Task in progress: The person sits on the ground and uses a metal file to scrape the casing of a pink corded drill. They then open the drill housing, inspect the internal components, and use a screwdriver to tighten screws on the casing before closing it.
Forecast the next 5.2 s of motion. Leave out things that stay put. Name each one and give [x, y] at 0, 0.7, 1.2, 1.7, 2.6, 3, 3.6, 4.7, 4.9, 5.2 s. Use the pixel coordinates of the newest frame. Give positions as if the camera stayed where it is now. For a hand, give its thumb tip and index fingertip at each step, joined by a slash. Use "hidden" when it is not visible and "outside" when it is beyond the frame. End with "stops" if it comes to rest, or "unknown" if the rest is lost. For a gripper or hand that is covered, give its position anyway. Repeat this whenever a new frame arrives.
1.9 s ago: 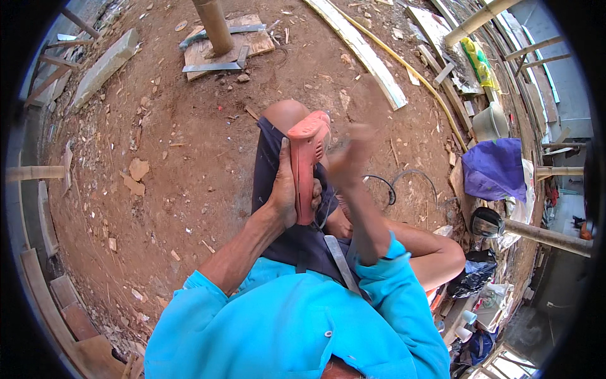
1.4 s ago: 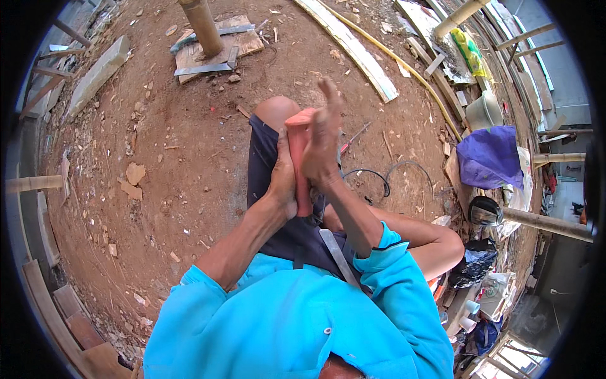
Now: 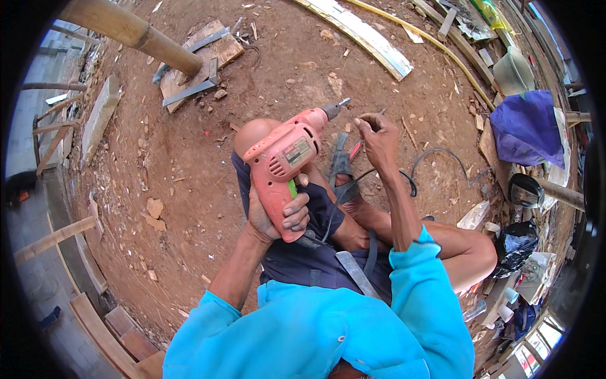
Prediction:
red-handled screwdriver: [362, 142] [362, 142] [362, 142] [362, 142] [362, 142] [362, 142] [370, 131] [344, 199] [344, 196] [341, 200]
small metal screw: hidden hidden [290, 179] [287, 184] [274, 183] hidden hidden hidden hidden hidden
left hand: [252, 166]/[302, 180] [255, 167]/[302, 180] [252, 170]/[302, 178] [251, 166]/[304, 163] [253, 164]/[297, 154] [250, 163]/[300, 158] [249, 166]/[309, 176] [251, 163]/[311, 175] [253, 163]/[310, 173] [250, 163]/[311, 163]
right hand: [356, 123]/[357, 120] [390, 132]/[389, 131] [297, 186]/[296, 177] [287, 203]/[291, 189] [280, 193]/[278, 183] [278, 185]/[281, 174] [354, 142]/[369, 140] [375, 222]/[377, 209] [378, 219]/[378, 209] [369, 229]/[359, 207]

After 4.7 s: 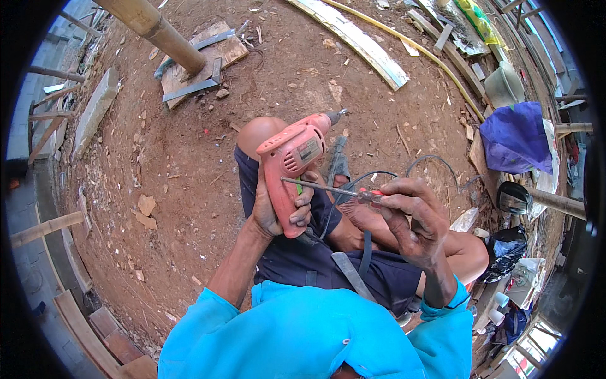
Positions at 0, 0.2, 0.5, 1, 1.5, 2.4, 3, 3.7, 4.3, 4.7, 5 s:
red-handled screwdriver: [348, 192] [348, 190] [346, 192] [343, 184] [341, 188] [346, 183] [346, 187] [349, 186] [347, 192] [353, 196] [355, 203]
left hand: [255, 159]/[313, 173] [256, 159]/[312, 170] [254, 158]/[313, 162] [257, 159]/[312, 159] [259, 159]/[314, 160] [258, 159]/[313, 163] stops
right hand: [379, 213]/[383, 199] [381, 211]/[383, 199] [375, 219]/[368, 193] [375, 200]/[371, 167] [364, 207]/[365, 164] [371, 202]/[370, 170] [366, 210]/[372, 185] [375, 205]/[380, 186] [382, 204]/[381, 182] [372, 215]/[375, 196] [366, 226]/[362, 196]

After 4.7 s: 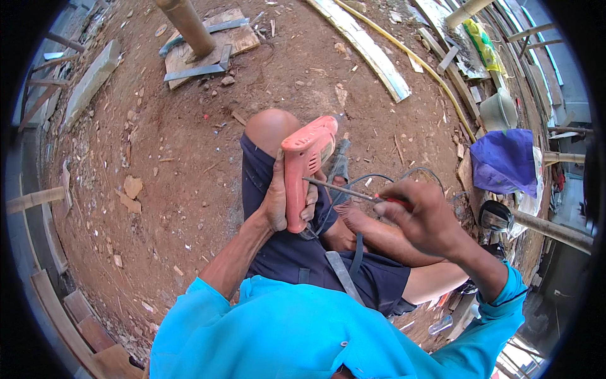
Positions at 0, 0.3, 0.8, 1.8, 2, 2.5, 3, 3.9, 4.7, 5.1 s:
pink corded drill: [305, 157] [302, 158] [296, 159] [329, 208] [324, 208] [330, 212] [331, 212] [338, 210] stops
red-handled screwdriver: [364, 196] [360, 204] [436, 201] [410, 141] [389, 143] [370, 153] [384, 149] [348, 187] [349, 188] [356, 194]
left hand: [271, 153]/[321, 166] [265, 155]/[318, 165] [249, 170]/[311, 184] [325, 193]/[347, 194] [314, 191]/[340, 189] [331, 206]/[342, 187] [329, 203]/[341, 186] [342, 210]/[350, 189] stops
right hand: [377, 216]/[380, 199] [369, 227]/[368, 198] [414, 196]/[411, 195] [406, 138]/[397, 139] [378, 148]/[376, 154] [367, 160]/[368, 157] [371, 155]/[376, 147] [344, 198]/[347, 189] [345, 201]/[349, 195] [347, 202]/[346, 192]

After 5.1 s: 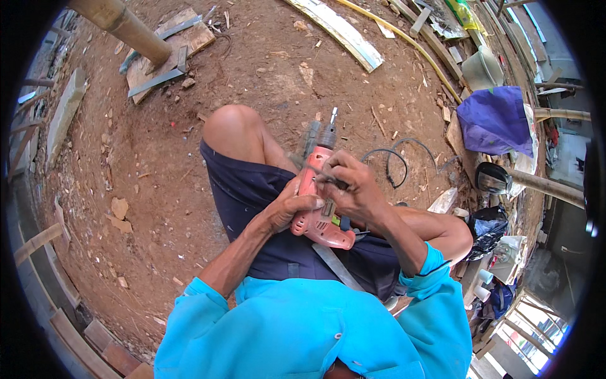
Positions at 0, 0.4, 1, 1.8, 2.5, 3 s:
red-handled screwdriver: [331, 179] [345, 170] [394, 207] [371, 206] [378, 200] [381, 199]
left hand: [321, 203]/[331, 175] [320, 204]/[332, 175] [312, 174]/[329, 177] [312, 174]/[327, 173] [312, 173]/[331, 175] [305, 164]/[330, 172]
right hand: [324, 189]/[320, 178] [337, 177]/[337, 167] [402, 238]/[391, 198] [386, 228]/[379, 207] [393, 225]/[382, 189] [397, 219]/[394, 186]

